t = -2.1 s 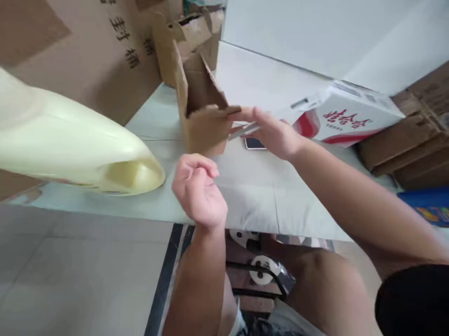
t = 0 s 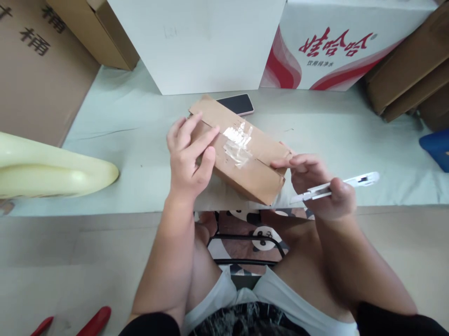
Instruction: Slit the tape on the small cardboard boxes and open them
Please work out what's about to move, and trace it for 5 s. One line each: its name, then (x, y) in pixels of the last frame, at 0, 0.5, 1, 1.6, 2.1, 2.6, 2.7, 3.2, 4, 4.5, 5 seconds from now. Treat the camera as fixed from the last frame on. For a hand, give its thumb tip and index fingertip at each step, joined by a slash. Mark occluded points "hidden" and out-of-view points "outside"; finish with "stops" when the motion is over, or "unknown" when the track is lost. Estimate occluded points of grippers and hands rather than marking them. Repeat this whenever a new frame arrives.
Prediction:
white utility knife: (335, 189) (321, 170) (331, 170) (334, 182) (311, 175) (375, 184) (370, 180) (405, 179) (341, 173) (351, 172) (340, 167)
small taped cardboard box: (240, 151) (233, 159) (239, 158) (240, 156) (225, 112) (273, 149) (273, 155) (275, 162) stops
left hand: (213, 147)/(217, 131) (201, 149)/(207, 138) (203, 150)/(212, 129) (212, 151)/(222, 140) unknown
right hand: (335, 181)/(292, 168) (304, 168)/(277, 164) (321, 170)/(287, 153) (302, 186)/(272, 174) (303, 168)/(271, 135) (374, 178)/(302, 153) (357, 165)/(291, 158) (349, 144)/(338, 151) (285, 149)/(284, 147) (291, 150)/(290, 150) (284, 147)/(284, 144)

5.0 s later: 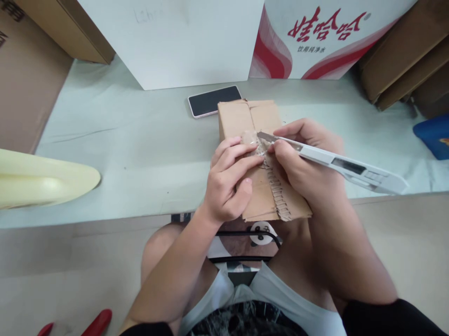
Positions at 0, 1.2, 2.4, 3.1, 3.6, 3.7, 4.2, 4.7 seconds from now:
white utility knife: (331, 162) (324, 150) (341, 158) (304, 150) (330, 159) (317, 171) (316, 155) hidden
small taped cardboard box: (261, 159) (263, 160) (265, 162) (233, 124) (250, 124) (247, 125) (239, 120) (242, 123)
left hand: (247, 179)/(266, 160) (249, 179)/(264, 163) (248, 180)/(264, 159) (201, 147)/(212, 136) (194, 150)/(205, 126) (193, 149)/(192, 120) (178, 149)/(159, 118) (216, 158)/(173, 111)
right hand: (272, 142)/(272, 140) (275, 144)/(275, 142) (293, 158)/(292, 162) (274, 138)/(280, 142) (318, 166)/(310, 129) (285, 183)/(300, 136) (285, 145)/(308, 136) unknown

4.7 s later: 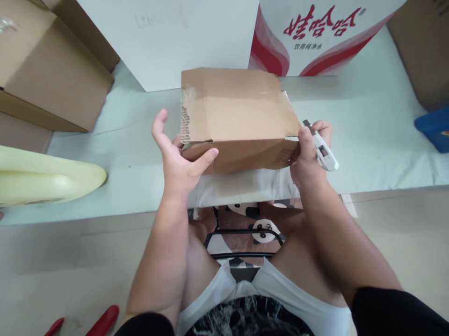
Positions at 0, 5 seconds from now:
small taped cardboard box: (239, 119) (386, 45)
left hand: (215, 153)/(173, 110) (107, 129)/(114, 125)

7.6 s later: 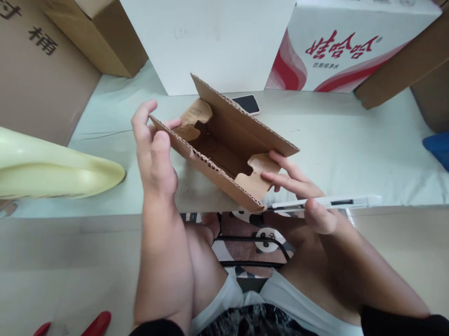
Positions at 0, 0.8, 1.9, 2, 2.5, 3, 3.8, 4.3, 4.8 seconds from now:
white utility knife: (326, 203) (324, 192) (362, 182) (365, 181) (410, 175) (344, 175) (330, 173) (332, 173) (342, 177)
small taped cardboard box: (224, 149) (229, 153) (269, 180) (273, 180) (273, 184) (281, 192) stops
right hand: (314, 202)/(265, 176) (332, 183)/(288, 162) (414, 160)/(311, 129) (404, 154)/(304, 133) (396, 134)/(324, 143) (295, 148)/(292, 145) (286, 149)/(285, 147) (290, 149)/(287, 150) (293, 155)/(292, 156)

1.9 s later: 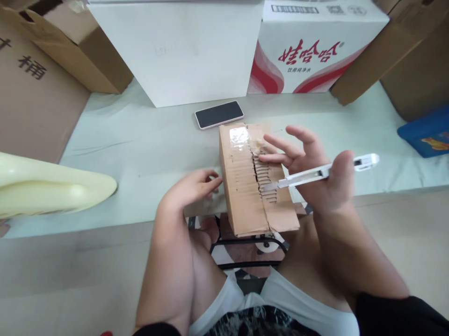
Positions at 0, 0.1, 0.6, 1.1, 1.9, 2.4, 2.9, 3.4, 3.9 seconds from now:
white utility knife: (321, 173) (325, 172) (355, 163) (312, 168) (301, 167) (303, 167) (310, 170) (321, 171) (340, 170)
small taped cardboard box: (257, 179) (258, 179) (261, 183) (266, 188) stops
left hand: (226, 172)/(221, 175) (220, 158)/(215, 150) (235, 170)/(247, 147) (241, 173)/(256, 150) stops
right hand: (353, 150)/(279, 130) (347, 146)/(274, 134) (336, 130)/(291, 141) (269, 148)/(267, 145) (262, 149)/(262, 148) (264, 149)/(263, 150) (268, 154)/(268, 155) (270, 159)/(271, 161) (287, 169)/(283, 175)

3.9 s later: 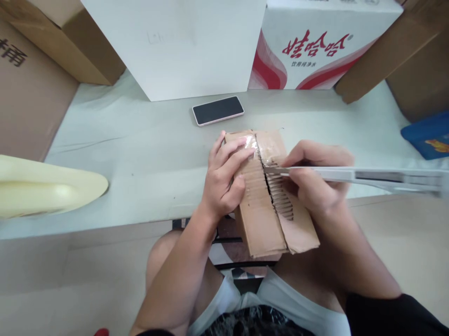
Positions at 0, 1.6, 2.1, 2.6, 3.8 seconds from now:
white utility knife: (354, 175) (341, 154) (310, 165) (303, 164) (348, 160)
small taped cardboard box: (269, 192) (235, 135) (224, 141) (227, 134) (238, 159)
left hand: (244, 176)/(258, 153) (211, 157)/(210, 155) (188, 160)/(200, 147) (183, 149)/(197, 147) unknown
right hand: (293, 172)/(289, 179) (312, 141)/(333, 135) (295, 167)/(281, 146) (270, 159)/(293, 146) (313, 143)/(325, 145)

